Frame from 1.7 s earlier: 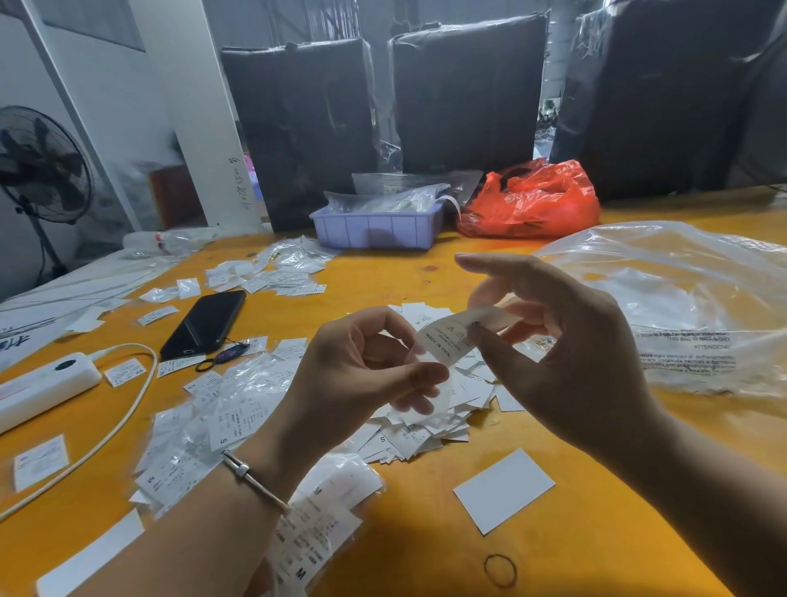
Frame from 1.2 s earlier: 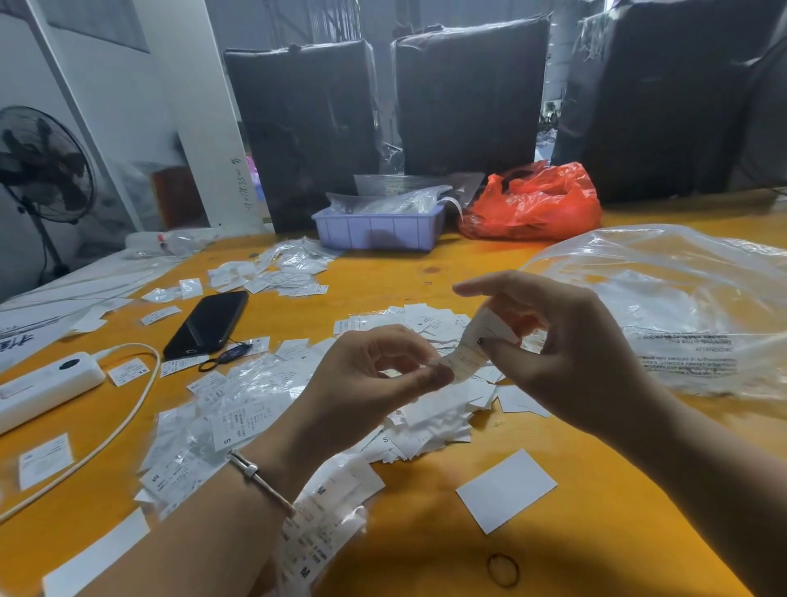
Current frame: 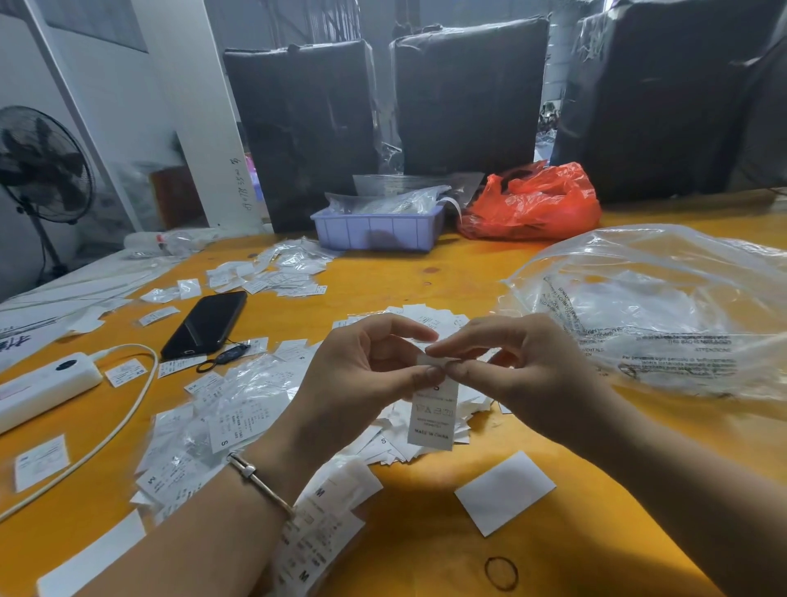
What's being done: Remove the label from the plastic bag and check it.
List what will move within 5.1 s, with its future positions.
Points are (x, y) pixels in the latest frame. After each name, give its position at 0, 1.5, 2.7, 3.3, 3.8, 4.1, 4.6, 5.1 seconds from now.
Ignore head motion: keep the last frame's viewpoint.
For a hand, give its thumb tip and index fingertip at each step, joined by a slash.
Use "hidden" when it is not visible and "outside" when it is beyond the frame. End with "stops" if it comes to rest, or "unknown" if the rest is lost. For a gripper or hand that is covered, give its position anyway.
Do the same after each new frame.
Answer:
white size S label: (433, 409) (295, 433) hidden hidden hidden hidden hidden hidden
small transparent plastic bag: (433, 411) (296, 430) hidden hidden hidden hidden hidden hidden
white size S label: hidden hidden (441, 381) (413, 378) (407, 379) (405, 372) (403, 368) (408, 367)
left hand: (441, 373)/(436, 339) (307, 357)/(315, 368) (414, 371)/(423, 369) (400, 355)/(407, 338) (400, 367)/(415, 357) (393, 357)/(407, 359) (390, 357)/(404, 355) (398, 356)/(409, 358)
right hand: (445, 359)/(427, 355) (448, 418)/(442, 384) (526, 337)/(506, 346) (602, 326)/(592, 323) (596, 301)/(588, 302) (587, 318)/(587, 309) (611, 314)/(597, 323) (562, 276)/(557, 282)

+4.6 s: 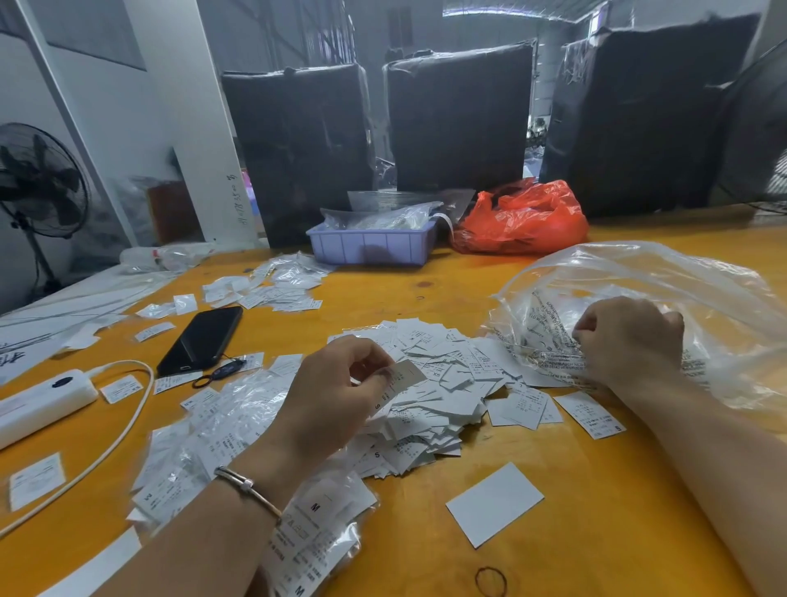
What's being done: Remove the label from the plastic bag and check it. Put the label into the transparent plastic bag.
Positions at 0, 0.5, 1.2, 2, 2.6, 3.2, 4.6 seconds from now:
white size S label: (396, 383) (400, 381) (426, 399) (420, 394) (431, 396) (445, 416) (444, 350)
small transparent plastic bag: hidden (532, 315) (439, 351) (448, 359) (455, 367) (438, 389) (416, 363)
left hand: (384, 372)/(397, 370) (391, 371)/(401, 373) (419, 389)/(428, 380) (413, 384)/(424, 377) (425, 389)/(435, 382) (427, 412)/(435, 401) (431, 398)/(427, 337)
right hand: (596, 327)/(583, 337) (548, 292)/(543, 298) (445, 369)/(443, 354) (580, 316)/(583, 289) (462, 337)/(434, 373) (433, 384)/(443, 375) (439, 369)/(432, 360)

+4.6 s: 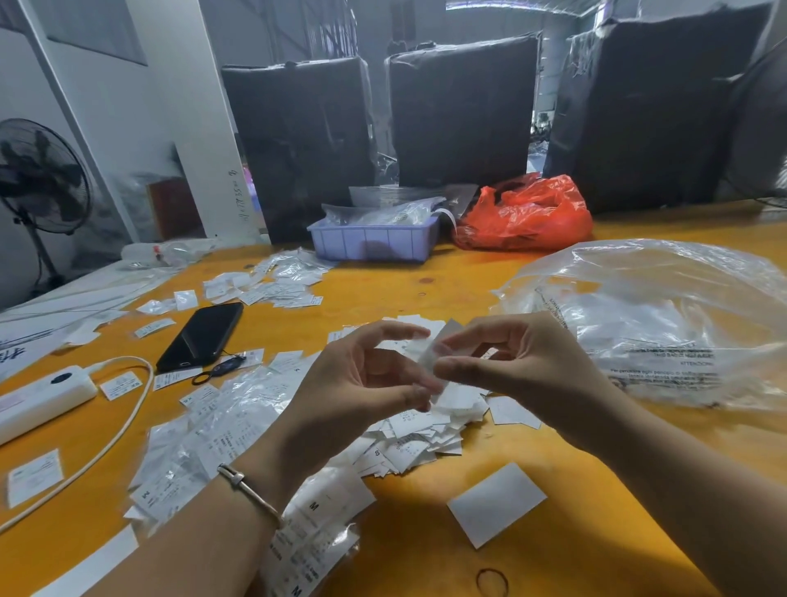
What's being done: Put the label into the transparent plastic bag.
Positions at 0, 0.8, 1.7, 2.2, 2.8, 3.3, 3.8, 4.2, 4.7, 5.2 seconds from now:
white size S label: (445, 347) (475, 320) (478, 313) (476, 330) (471, 343) (460, 375) (443, 350) (426, 371) (392, 392) (265, 470)
small transparent plastic bag: (416, 361) (420, 361) (431, 365) (428, 373) (428, 377) (427, 404) (425, 387) (420, 379) (391, 394) (266, 467)
left hand: (431, 396)/(428, 334) (416, 358)/(413, 358) (429, 371)/(418, 371) (426, 374)/(416, 376) (423, 374)/(416, 376) (436, 387)/(427, 387) (424, 368)/(421, 369) (425, 371)/(418, 364) (412, 362)/(416, 346) (291, 359)/(310, 370)
right hand: (439, 367)/(433, 358) (484, 338)/(482, 317) (473, 327)/(495, 323) (459, 339)/(489, 335) (458, 350)/(468, 343) (448, 381)/(445, 370) (467, 329)/(463, 317) (456, 350)/(453, 341) (468, 365)/(446, 357) (459, 428)/(436, 399)

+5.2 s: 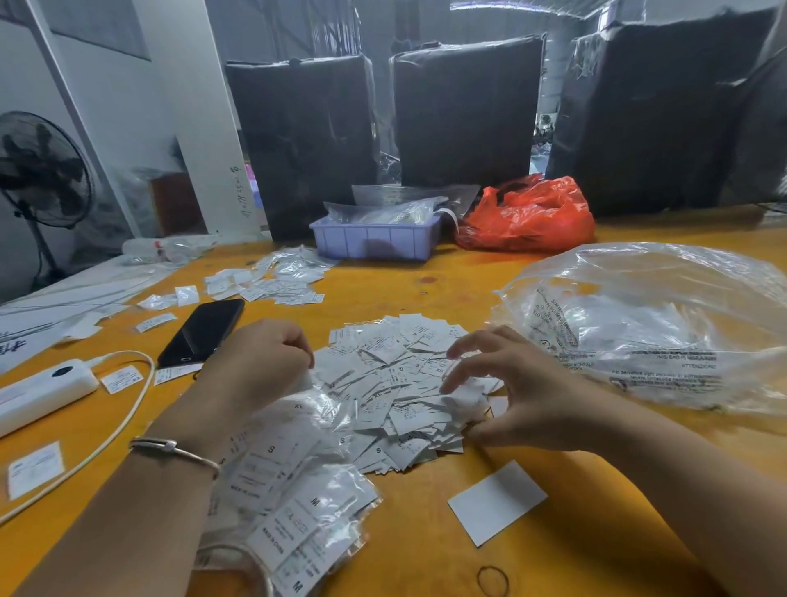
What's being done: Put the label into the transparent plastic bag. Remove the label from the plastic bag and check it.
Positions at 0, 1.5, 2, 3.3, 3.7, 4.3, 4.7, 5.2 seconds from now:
white size L label: hidden (399, 373) (417, 377) (502, 334) (460, 385) (479, 346) (468, 360) (497, 292)
small transparent plastic bag: hidden hidden (519, 328) (418, 356) (424, 341) (440, 373) (425, 386) (415, 353)
left hand: (294, 356)/(313, 366) (387, 386)/(416, 378) (412, 382)/(416, 378) (401, 353)/(403, 346) (413, 358)/(411, 326) (430, 370)/(427, 377) (433, 399)/(437, 394) (431, 378)/(426, 371)
right hand: (461, 427)/(438, 398) (605, 343)/(589, 336) (542, 325)/(525, 311) (502, 320)/(492, 277) (440, 363)/(420, 377) (448, 362)/(466, 366) (432, 381)/(439, 379) (487, 311)/(484, 261)

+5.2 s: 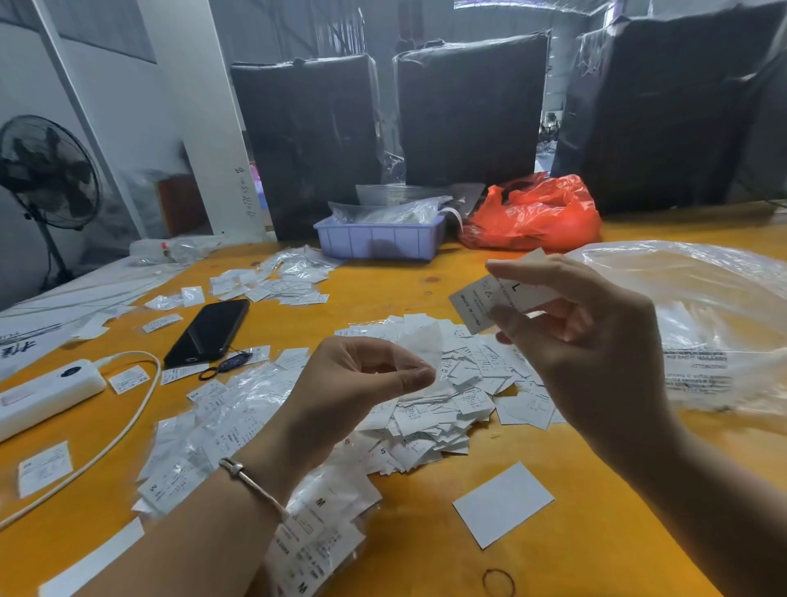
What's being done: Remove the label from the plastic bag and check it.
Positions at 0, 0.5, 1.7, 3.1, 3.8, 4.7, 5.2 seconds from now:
white size L label: (502, 292) (470, 354) (471, 345) (446, 377) (449, 378) (421, 420) (395, 407)
small transparent plastic bag: (419, 353) (434, 356) (435, 392) (439, 393) (446, 385) (421, 418) (393, 408)
left hand: (435, 378)/(431, 372) (442, 385)/(450, 375) (443, 390)/(438, 384) (440, 379)/(446, 381) (434, 370)/(448, 344) (441, 375)/(453, 347) (403, 363)/(434, 368)
right hand: (491, 311)/(489, 261) (444, 353)/(444, 360) (471, 343)/(449, 303) (461, 350)/(448, 339) (481, 357)/(465, 346) (447, 382)/(435, 382) (495, 340)/(489, 344)

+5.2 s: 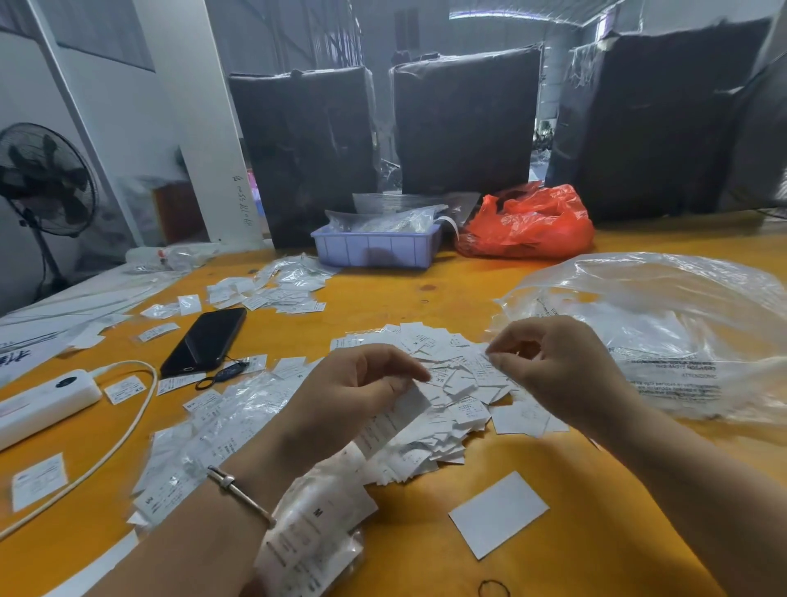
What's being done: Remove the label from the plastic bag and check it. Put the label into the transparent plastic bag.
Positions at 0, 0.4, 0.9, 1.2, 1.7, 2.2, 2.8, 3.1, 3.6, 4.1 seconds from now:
small transparent plastic bag: (390, 418) (308, 434) hidden hidden hidden hidden hidden hidden hidden hidden
small transparent plastic bag: hidden hidden hidden hidden hidden hidden (434, 383) (383, 392) (378, 400) (376, 383)
white printed label: hidden hidden hidden hidden hidden hidden hidden hidden (461, 410) (459, 346)
left hand: (400, 374)/(430, 378) (312, 371)/(305, 395) (348, 377)/(351, 395) (377, 389)/(393, 400) (382, 394)/(402, 402) (385, 388)/(405, 396) (420, 384)/(425, 380) (398, 357)/(394, 359) (384, 371)/(383, 354) (396, 354)/(396, 354)
right hand: (490, 351)/(484, 354) (573, 350)/(570, 324) (592, 343)/(576, 332) (599, 349)/(592, 350) (608, 344)/(605, 345) (589, 290)/(595, 298) (449, 383)/(443, 360) (468, 409)/(455, 385) (462, 396)/(456, 387) (481, 356)/(477, 342)

